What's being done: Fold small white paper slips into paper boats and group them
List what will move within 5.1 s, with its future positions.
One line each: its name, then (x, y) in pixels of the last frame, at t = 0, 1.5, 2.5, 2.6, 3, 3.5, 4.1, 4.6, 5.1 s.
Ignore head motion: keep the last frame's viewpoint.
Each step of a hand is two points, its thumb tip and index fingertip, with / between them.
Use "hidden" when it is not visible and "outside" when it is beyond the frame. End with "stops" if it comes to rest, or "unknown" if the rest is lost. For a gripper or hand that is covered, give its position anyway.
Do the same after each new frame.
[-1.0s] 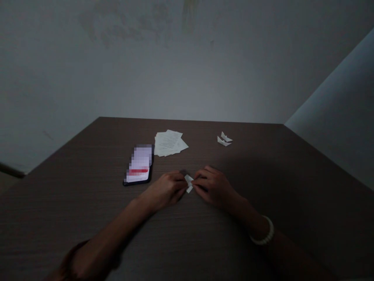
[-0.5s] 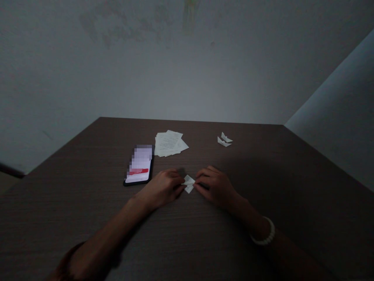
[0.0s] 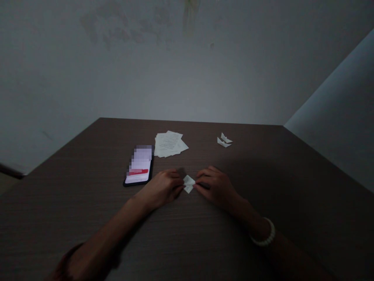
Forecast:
left hand: (184, 186)/(181, 191) (187, 182)/(185, 184) (181, 185)/(188, 180) (180, 186)/(188, 183) (184, 184)/(189, 177) (186, 188)/(192, 181) (189, 187)/(188, 187) (187, 185)/(189, 186) (190, 189)/(191, 193)

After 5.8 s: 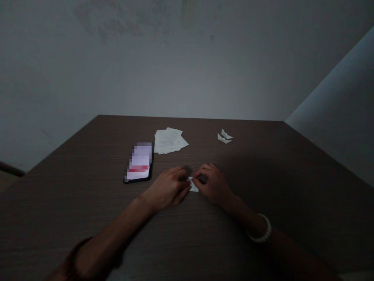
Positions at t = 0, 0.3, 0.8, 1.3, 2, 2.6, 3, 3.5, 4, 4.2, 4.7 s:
left hand: (190, 187)/(187, 191) (190, 187)/(187, 190) (190, 191)/(191, 188) (189, 187)/(192, 189) (188, 188)/(190, 190) (183, 189)/(191, 189) (183, 190)/(191, 189) (185, 191)/(194, 187) (191, 190)/(193, 185) (190, 189)/(191, 184) (188, 186)/(191, 178)
right hand: (193, 179)/(195, 181) (195, 178)/(194, 180) (200, 175)/(197, 175) (198, 176)/(196, 177) (195, 179)/(194, 179) (193, 185)/(194, 179) (191, 191)/(193, 179) (198, 176)/(196, 172) (200, 173)/(197, 173) (196, 180)/(196, 177) (194, 182)/(197, 180)

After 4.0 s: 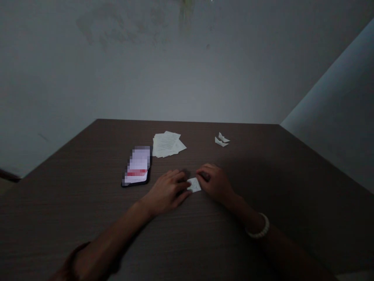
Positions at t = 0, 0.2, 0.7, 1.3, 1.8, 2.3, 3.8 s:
left hand: (190, 193)/(192, 188) (189, 191)/(190, 186) (187, 189)/(190, 181) (187, 180)/(186, 183) (184, 185)/(185, 185) (187, 187)/(185, 190) (184, 185)/(188, 187)
right hand: (198, 175)/(196, 175) (195, 183)/(194, 179) (193, 184)/(196, 182) (193, 180)/(194, 182) (195, 182)/(195, 184) (194, 187)/(194, 186) (194, 183)/(194, 183)

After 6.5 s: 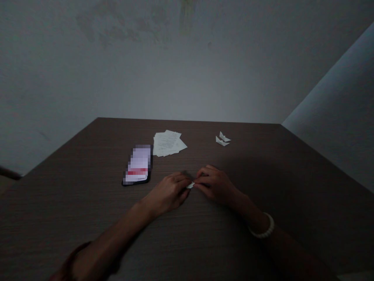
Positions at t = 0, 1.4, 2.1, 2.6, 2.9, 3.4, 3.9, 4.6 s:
left hand: (189, 190)/(194, 187) (190, 193)/(190, 199) (188, 191)/(193, 186) (186, 193)/(187, 192) (183, 193)/(181, 197) (184, 194)/(191, 189) (187, 196)/(188, 197) (189, 199)/(188, 199)
right hand: (195, 185)/(194, 185) (199, 186)/(193, 185) (195, 183)/(194, 183) (195, 183)/(193, 182) (195, 183)/(193, 183) (194, 184)/(193, 182) (194, 179)/(194, 180) (196, 176)/(197, 178)

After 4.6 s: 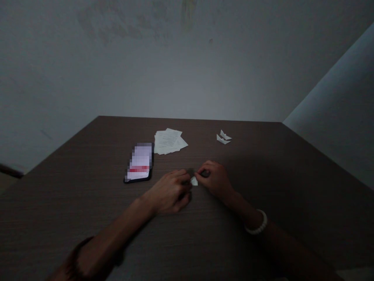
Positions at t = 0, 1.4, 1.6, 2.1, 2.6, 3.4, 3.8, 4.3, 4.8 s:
left hand: (189, 195)/(188, 196) (189, 194)/(188, 195) (189, 190)/(187, 192) (187, 183)/(191, 180) (187, 176)/(187, 179) (186, 176)/(188, 175) (187, 177)/(188, 176) (187, 175)/(187, 180) (187, 176)/(187, 179)
right hand: (197, 174)/(198, 176) (202, 169)/(199, 169) (197, 176)/(195, 173) (191, 185)/(194, 180) (193, 181)/(194, 182) (193, 185)/(190, 184) (194, 183)/(190, 184) stops

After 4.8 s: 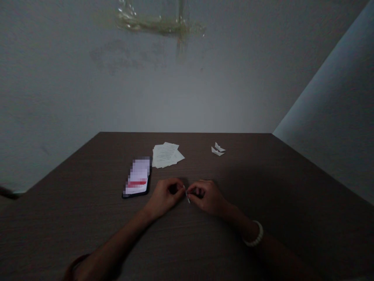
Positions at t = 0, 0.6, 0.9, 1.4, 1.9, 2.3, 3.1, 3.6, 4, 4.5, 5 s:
left hand: (184, 189)/(185, 192) (185, 191)/(186, 192) (184, 194)/(189, 192) (184, 195)/(192, 196) (189, 198)/(190, 201) (189, 196)/(190, 196) (187, 196)/(191, 197) (187, 198)/(187, 199) (187, 198)/(186, 198) (185, 197)/(188, 197) (188, 199)/(189, 194)
right hand: (189, 196)/(188, 194) (189, 193)/(185, 188) (191, 192)/(187, 190) (193, 193)/(189, 192) (192, 193)/(191, 193) (191, 194)/(189, 190) (193, 191)/(191, 191) (194, 194)/(191, 195) (194, 195)/(195, 198) (189, 194)/(193, 195) (194, 193)/(193, 193)

